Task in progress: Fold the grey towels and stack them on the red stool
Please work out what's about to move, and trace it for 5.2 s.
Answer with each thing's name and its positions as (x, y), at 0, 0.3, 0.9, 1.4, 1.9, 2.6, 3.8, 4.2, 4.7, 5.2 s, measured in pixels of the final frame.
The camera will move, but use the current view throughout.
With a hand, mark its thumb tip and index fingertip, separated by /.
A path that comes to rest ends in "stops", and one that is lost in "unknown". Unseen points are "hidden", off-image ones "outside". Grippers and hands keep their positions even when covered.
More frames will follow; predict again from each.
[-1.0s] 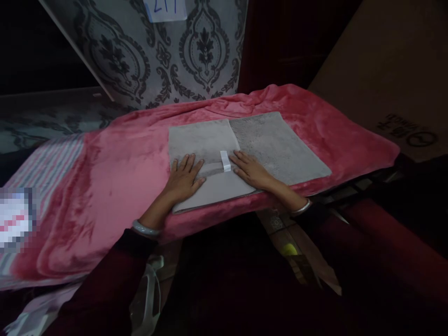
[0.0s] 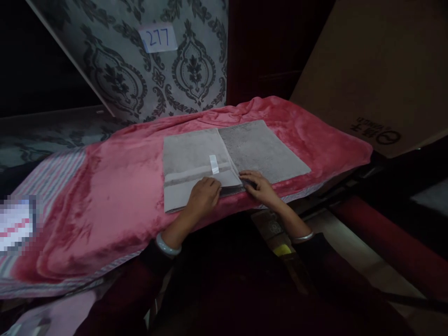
left hand: (219, 189)/(220, 191) (210, 188)/(216, 185) (179, 194)/(183, 181) (178, 193)/(182, 180) (177, 192)/(181, 180) (177, 183)/(181, 178) (197, 136)/(198, 137) stops
right hand: (245, 186)/(235, 180) (243, 180)/(237, 182) (237, 182)/(242, 186) (237, 181)/(241, 184) (238, 179)/(234, 182) (229, 192)/(228, 196) (223, 194)/(214, 199) (217, 201)/(206, 201) (215, 199)/(206, 205) (207, 201)/(201, 207)

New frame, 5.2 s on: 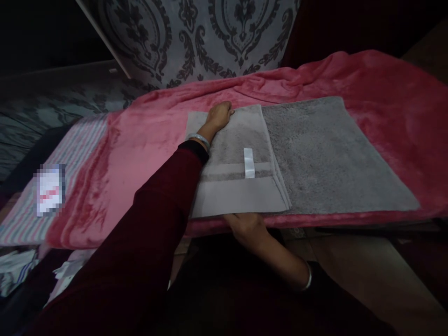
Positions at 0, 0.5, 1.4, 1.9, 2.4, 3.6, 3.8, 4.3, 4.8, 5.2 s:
grey towel: (286, 159) (276, 160) (271, 163) (269, 165) (268, 166) (279, 170) (280, 170) (285, 164) (280, 163) (250, 157)
left hand: (231, 112)/(232, 113) (231, 110)/(231, 112) (229, 110)/(228, 112) (229, 109)/(229, 112) (231, 111)/(230, 112) (205, 108)/(203, 119) (203, 108)/(201, 118) (190, 134)/(187, 141) (199, 152)/(192, 145) (158, 141)/(155, 134)
right hand: (232, 212)/(222, 215) (249, 210)/(242, 213) (275, 207)/(260, 211) (282, 209)/(275, 206) (275, 204)/(268, 201) (234, 126)/(238, 116) (234, 127)/(238, 116) (236, 124)/(237, 114) (243, 119)/(243, 115) (230, 91)/(231, 88)

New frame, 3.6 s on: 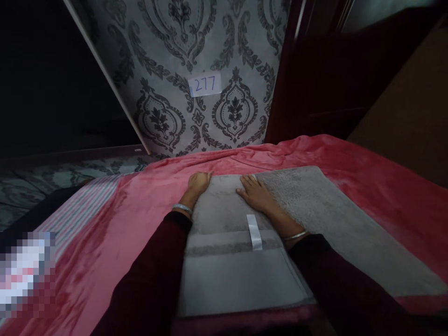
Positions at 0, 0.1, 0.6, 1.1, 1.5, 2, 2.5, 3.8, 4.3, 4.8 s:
grey towel: (288, 233) (289, 234) (294, 233) (288, 228) (257, 223) (231, 231) (232, 231) (228, 234) (228, 234) (228, 238)
left hand: (211, 173)/(208, 181) (209, 173)/(208, 180) (199, 202)/(195, 205) (207, 218)/(200, 209) (173, 215)/(170, 206) (141, 233)/(137, 233) (142, 234)/(136, 228) (170, 241)/(167, 246) (189, 252)/(185, 258) (192, 263)/(190, 267)
right hand: (238, 190)/(240, 179) (237, 190)/(240, 179) (239, 187)/(239, 178) (245, 182)/(244, 178) (233, 164)/(233, 161) (206, 185)/(205, 181) (210, 181)/(210, 178) (219, 278)/(211, 251) (222, 279)/(211, 254) (222, 280)/(212, 253)

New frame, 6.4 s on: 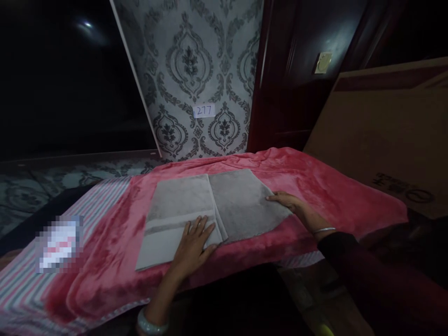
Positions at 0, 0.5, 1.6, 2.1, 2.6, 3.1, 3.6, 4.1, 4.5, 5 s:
grey towel: (214, 209) (192, 209) (196, 212) (196, 212) (196, 214) (197, 218) (199, 218) (197, 218) (194, 213) (194, 213)
left hand: (213, 245)/(215, 225) (173, 202)/(174, 200) (177, 197)/(175, 196) (177, 186)/(175, 184) (176, 182)/(174, 183) (175, 183)/(175, 185) (175, 184)/(174, 181) (174, 183)/(177, 185) (178, 182)/(178, 177) (198, 210)/(195, 195)
right hand: (266, 199)/(266, 200) (178, 213)/(175, 204) (178, 253)/(176, 250) (179, 264)/(174, 255) (185, 233)/(178, 231) (196, 188)/(201, 179) (197, 189)/(201, 181) stops

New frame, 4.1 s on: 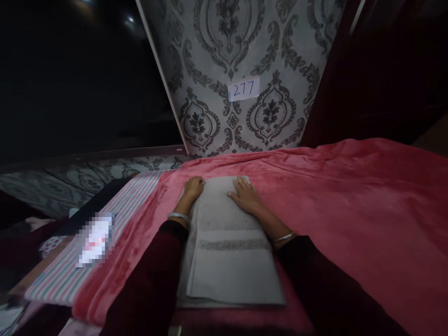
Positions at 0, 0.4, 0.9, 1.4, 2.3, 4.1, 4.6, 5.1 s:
grey towel: (227, 235) (223, 231) (223, 231) (223, 231) (223, 231) (173, 269) (237, 224) (245, 233)
left hand: (202, 182)/(204, 183) (206, 181)/(206, 175) (229, 224)/(226, 202) (230, 235)/(227, 210) (205, 295)/(210, 261) unknown
right hand: (228, 191)/(232, 181) (230, 192)/(234, 180) (231, 192)/(235, 181) (239, 233)/(240, 212) (270, 273)/(265, 244) (248, 252)/(245, 244) (331, 182)/(322, 182) (312, 215)/(300, 209)

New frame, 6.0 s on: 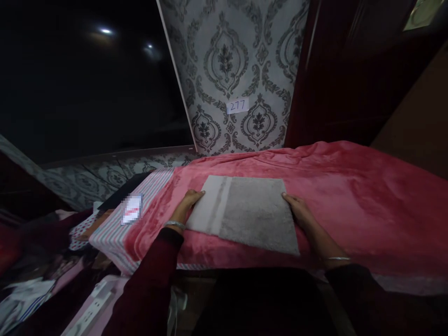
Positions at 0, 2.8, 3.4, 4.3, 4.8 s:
grey towel: (243, 211) (228, 189) (235, 200) (234, 196) (237, 197)
left hand: (209, 193)/(202, 196) (209, 151)/(204, 152) (221, 199)/(221, 190) (236, 225)/(239, 216) (233, 221)/(238, 216)

